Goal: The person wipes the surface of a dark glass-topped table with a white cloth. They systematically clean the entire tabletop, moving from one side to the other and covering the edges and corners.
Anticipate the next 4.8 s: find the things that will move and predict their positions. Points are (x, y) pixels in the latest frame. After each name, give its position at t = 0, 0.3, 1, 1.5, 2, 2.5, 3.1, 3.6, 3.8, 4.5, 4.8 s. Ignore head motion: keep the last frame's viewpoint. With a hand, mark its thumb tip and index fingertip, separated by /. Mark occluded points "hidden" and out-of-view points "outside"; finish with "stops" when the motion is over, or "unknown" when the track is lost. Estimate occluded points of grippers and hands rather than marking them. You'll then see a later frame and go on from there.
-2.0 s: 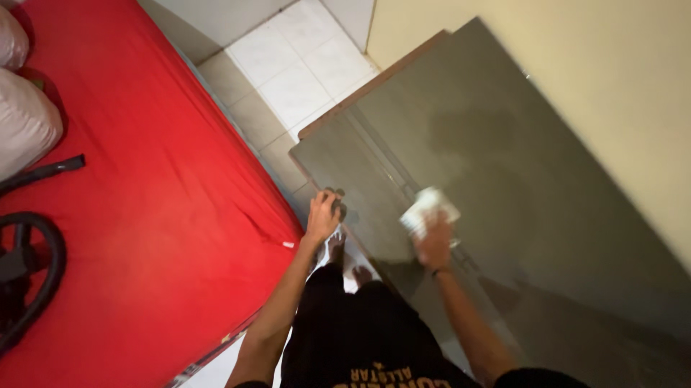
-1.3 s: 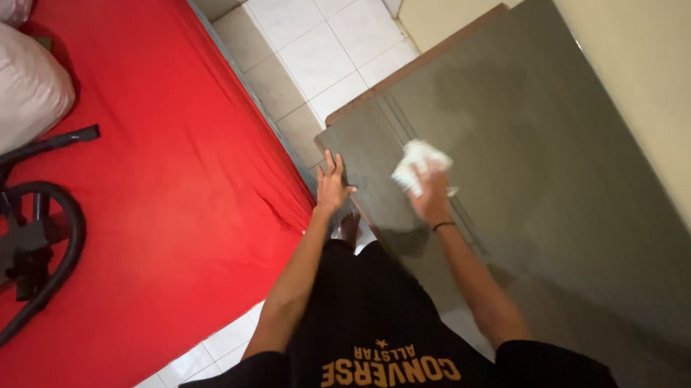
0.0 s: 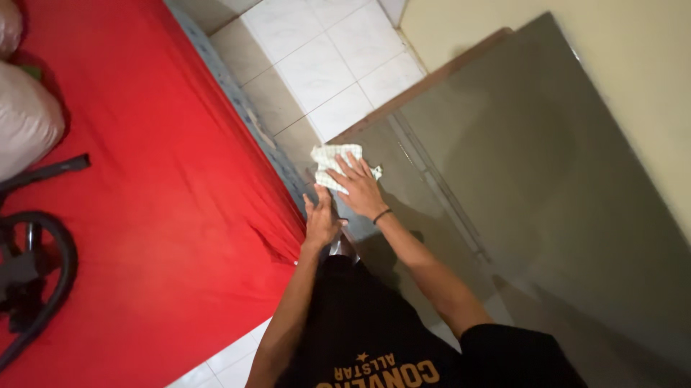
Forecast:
white checkered cloth: (341, 167) (480, 180) (430, 188) (565, 297) (465, 164) (433, 90) (510, 34) outside outside outside outside
left hand: (347, 223)/(322, 187) (346, 219)/(323, 183) (401, 194)/(404, 166) (403, 192)/(409, 166) (376, 125)/(379, 118) (402, 73)/(402, 63) (510, 70)/(521, 35) outside/(530, 4) outside outside outside
right hand: (339, 191)/(328, 169) (460, 195)/(473, 174) (411, 209)/(416, 186) (545, 279)/(567, 286) (440, 174)/(460, 156) (416, 117)/(424, 86) (539, 94)/(555, 92) (536, 92)/(550, 87) (536, 92)/(550, 87) (537, 87)/(554, 80) (537, 87)/(553, 80)

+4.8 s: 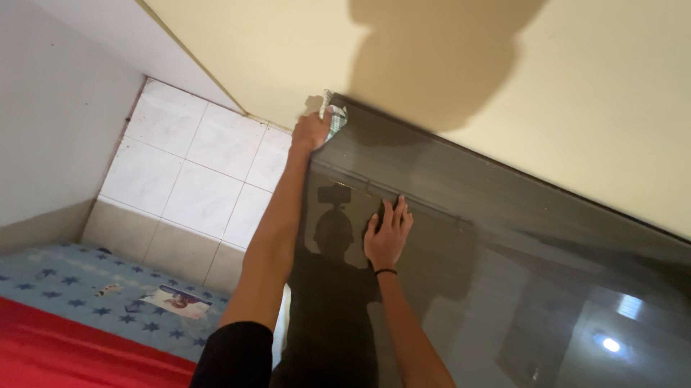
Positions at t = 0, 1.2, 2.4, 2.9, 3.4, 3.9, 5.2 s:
white checkered cloth: (331, 117) (317, 186) (316, 305) outside outside outside outside
left hand: (328, 107)/(319, 117) (343, 201)/(339, 175) (339, 316)/(323, 294) outside outside outside outside
right hand: (376, 216)/(386, 201) (393, 243)/(399, 223) outside/(465, 379) outside outside outside outside

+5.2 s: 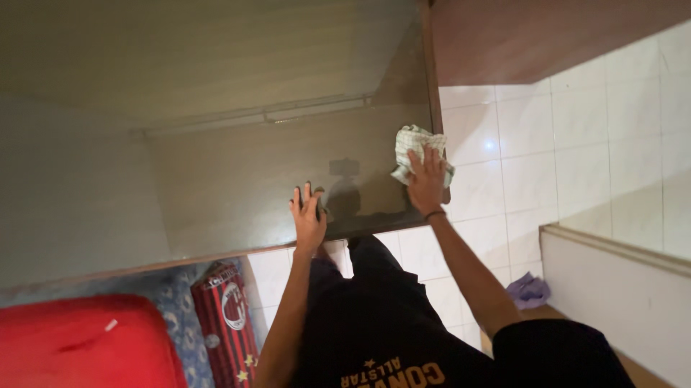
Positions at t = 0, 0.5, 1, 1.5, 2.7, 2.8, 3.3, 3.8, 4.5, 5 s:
white checkered cloth: (421, 155) (462, 138) (470, 180) (490, 99) (461, 113) (458, 44) (418, 144) (412, 80) (452, 118) (476, 187)
left hand: (322, 211)/(321, 194) (375, 214)/(371, 201) (457, 203)/(435, 189) (462, 192)/(441, 182) (478, 183)/(455, 183) (483, 190)/(456, 193) (481, 200)/(453, 206) (478, 203)/(449, 204) (501, 198)/(462, 196) (474, 231)/(457, 227)
right hand: (411, 175)/(407, 154) (469, 161)/(450, 146) (487, 195)/(463, 190) (500, 121)/(480, 109) (477, 115)/(463, 117) (468, 59)/(455, 48) (433, 159)/(413, 152) (419, 101)/(401, 87) (451, 135)/(441, 120) (482, 196)/(462, 181)

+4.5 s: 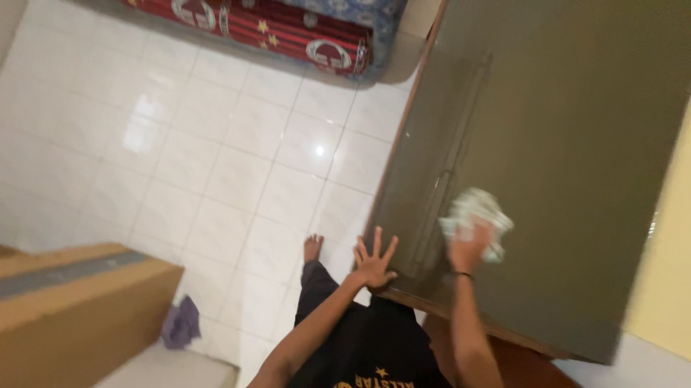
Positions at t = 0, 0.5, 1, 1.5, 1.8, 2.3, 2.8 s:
white checkered cloth: (476, 223) (403, 245) (456, 295) (406, 218) (508, 308) (450, 214) (463, 202)
left hand: (394, 274)/(394, 238) (359, 245)/(362, 231) (331, 255)/(336, 245) (344, 198)/(355, 177) (381, 162)/(394, 139) (416, 105)/(436, 82) (428, 74)/(451, 50)
right hand: (457, 223)/(474, 213) (394, 251)/(409, 232) (454, 264)/(483, 257) (384, 219)/(400, 201) (496, 284)/(527, 297) (430, 193)/(458, 197) (450, 175)/(474, 188)

